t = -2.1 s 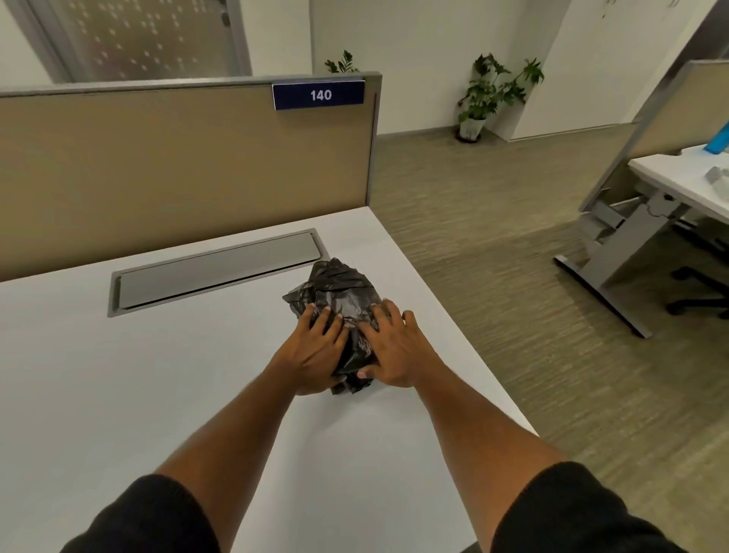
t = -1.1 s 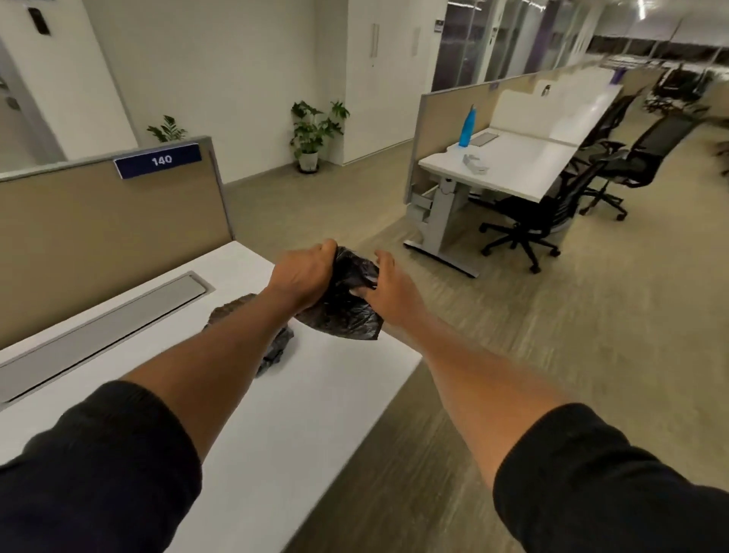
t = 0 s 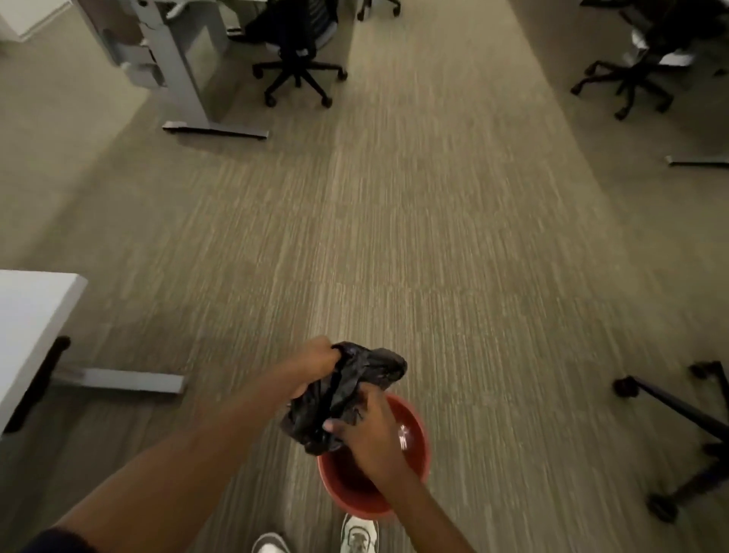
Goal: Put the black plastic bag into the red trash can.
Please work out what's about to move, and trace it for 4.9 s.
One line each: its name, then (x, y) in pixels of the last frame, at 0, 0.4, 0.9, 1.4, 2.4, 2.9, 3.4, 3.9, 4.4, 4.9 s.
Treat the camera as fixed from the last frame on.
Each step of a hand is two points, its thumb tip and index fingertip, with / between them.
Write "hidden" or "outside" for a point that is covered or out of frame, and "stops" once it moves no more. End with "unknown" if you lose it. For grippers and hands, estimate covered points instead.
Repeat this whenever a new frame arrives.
black plastic bag: (339, 391) (347, 437) (359, 457) (360, 450) (374, 454) (373, 471) (383, 472) (377, 475) (385, 468) (389, 440)
left hand: (334, 354)/(336, 367) (342, 393)/(337, 395) (351, 432)/(336, 438) (349, 445)/(348, 453) (372, 437)/(372, 451) (374, 417)/(372, 432) (385, 499)/(368, 457) (339, 421)/(341, 420) (374, 441)/(365, 425) (377, 378)/(364, 385)
right hand: (326, 420)/(343, 395) (328, 474)/(352, 445) (434, 435)/(427, 430) (421, 438)/(434, 431) (324, 524)/(353, 490) (413, 483)/(411, 479) (423, 454)/(413, 462) (441, 446)/(437, 454) (426, 447)/(428, 450) (429, 406)/(435, 422)

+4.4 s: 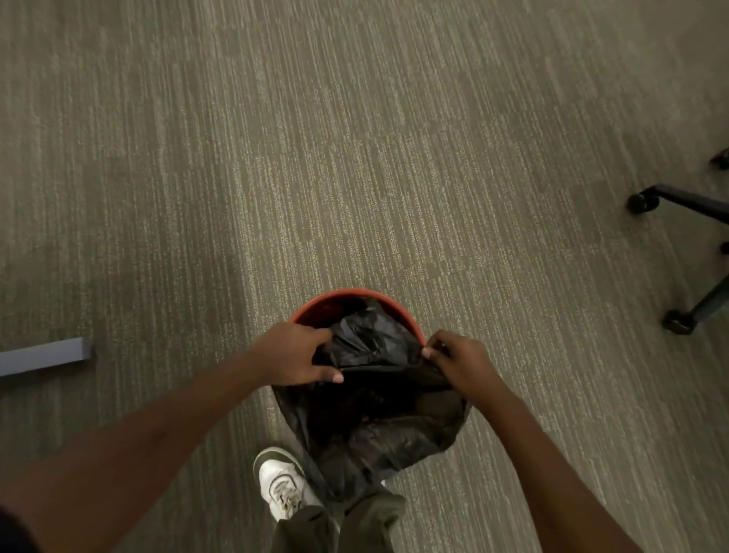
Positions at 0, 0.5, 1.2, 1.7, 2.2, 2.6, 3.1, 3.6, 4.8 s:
black plastic bag: (370, 401) (371, 351) (360, 363) (357, 363) (349, 373) (342, 376) (346, 368) (350, 366) (352, 366)
left hand: (343, 373)/(326, 350) (334, 273)/(318, 289) (307, 270)/(289, 293) (314, 373)/(298, 378) (275, 405)/(282, 401) (261, 405)/(283, 398) (267, 393)/(275, 390) (290, 332)/(282, 329) (282, 328)/(285, 328)
right hand: (424, 353)/(428, 357) (416, 291)/(429, 311) (417, 309)/(420, 330) (416, 395)/(418, 406) (409, 435)/(403, 432) (385, 459)/(380, 435) (378, 439)/(377, 431) (440, 375)/(435, 374) (433, 344)/(429, 352)

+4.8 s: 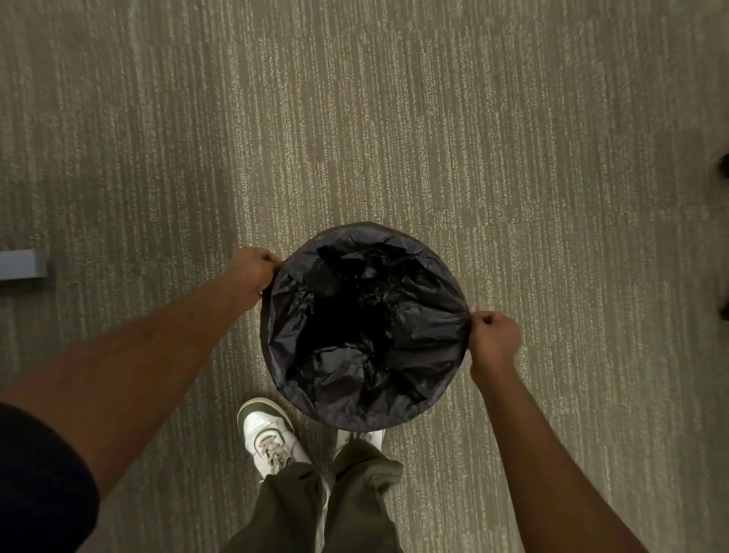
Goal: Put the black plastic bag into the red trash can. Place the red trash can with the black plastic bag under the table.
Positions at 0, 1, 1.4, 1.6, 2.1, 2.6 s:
black plastic bag: (366, 326) (367, 320) (367, 325) (363, 328) (358, 318) (168, 351)
red trash can: (366, 326) (366, 326) (366, 326) (362, 329) (357, 320) (160, 356)
left hand: (280, 268)/(284, 268) (286, 328)/(271, 326) (274, 302)/(271, 314) (267, 315)/(246, 323) (269, 355)/(269, 354) (128, 427)/(122, 439)
right hand: (471, 310)/(465, 319) (336, 344)/(341, 335) (411, 298)/(409, 311) (450, 297)/(450, 280) (437, 291)/(439, 280) (215, 266)/(216, 257)

